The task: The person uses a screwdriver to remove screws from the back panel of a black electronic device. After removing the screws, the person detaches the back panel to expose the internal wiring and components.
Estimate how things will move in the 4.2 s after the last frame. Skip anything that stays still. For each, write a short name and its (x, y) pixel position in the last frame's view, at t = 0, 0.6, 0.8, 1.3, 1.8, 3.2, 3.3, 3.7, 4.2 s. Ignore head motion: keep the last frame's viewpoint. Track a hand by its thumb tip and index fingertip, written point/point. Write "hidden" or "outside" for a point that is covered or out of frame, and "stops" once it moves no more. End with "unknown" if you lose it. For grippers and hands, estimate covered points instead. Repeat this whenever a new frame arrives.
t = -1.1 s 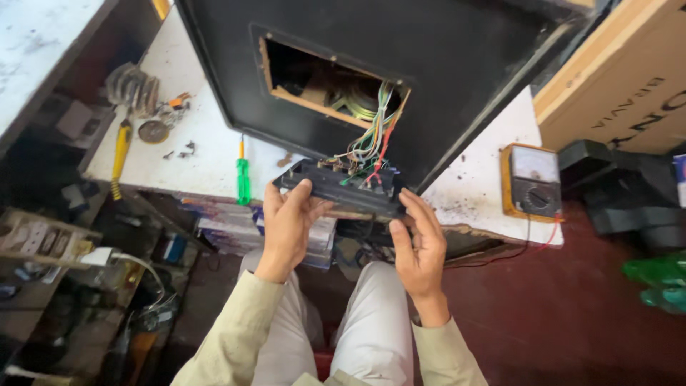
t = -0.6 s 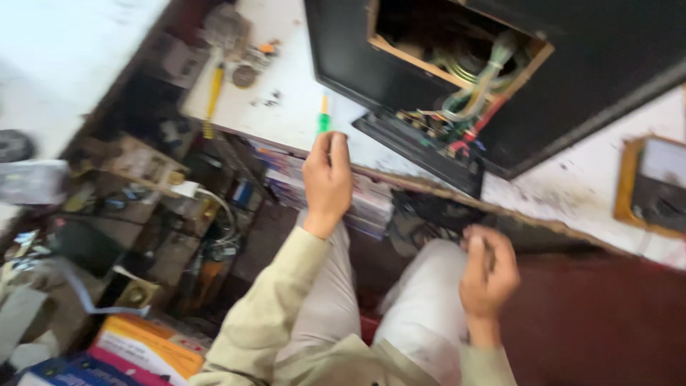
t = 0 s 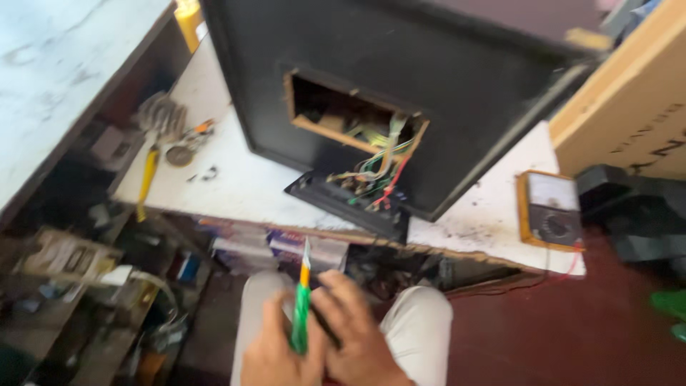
green-handled screwdriver: (302, 302) (474, 318) (462, 330) (459, 333) (429, 325) (422, 323) (426, 323) (429, 318) (431, 321)
left hand: (312, 312)/(295, 298) (394, 144)/(407, 123) (392, 134)/(396, 131) (384, 132)/(378, 122) (382, 135)/(380, 130) (393, 131)/(392, 127) (396, 129)/(393, 124) (407, 124)/(413, 103) (431, 84)/(434, 59)
right hand: (327, 331)/(331, 298) (455, 312)/(461, 300) (447, 325)/(454, 315) (444, 326)/(449, 319) (416, 320)/(420, 312) (410, 319)/(412, 308) (414, 318)/(416, 308) (413, 313)/(418, 302) (417, 315)/(421, 307)

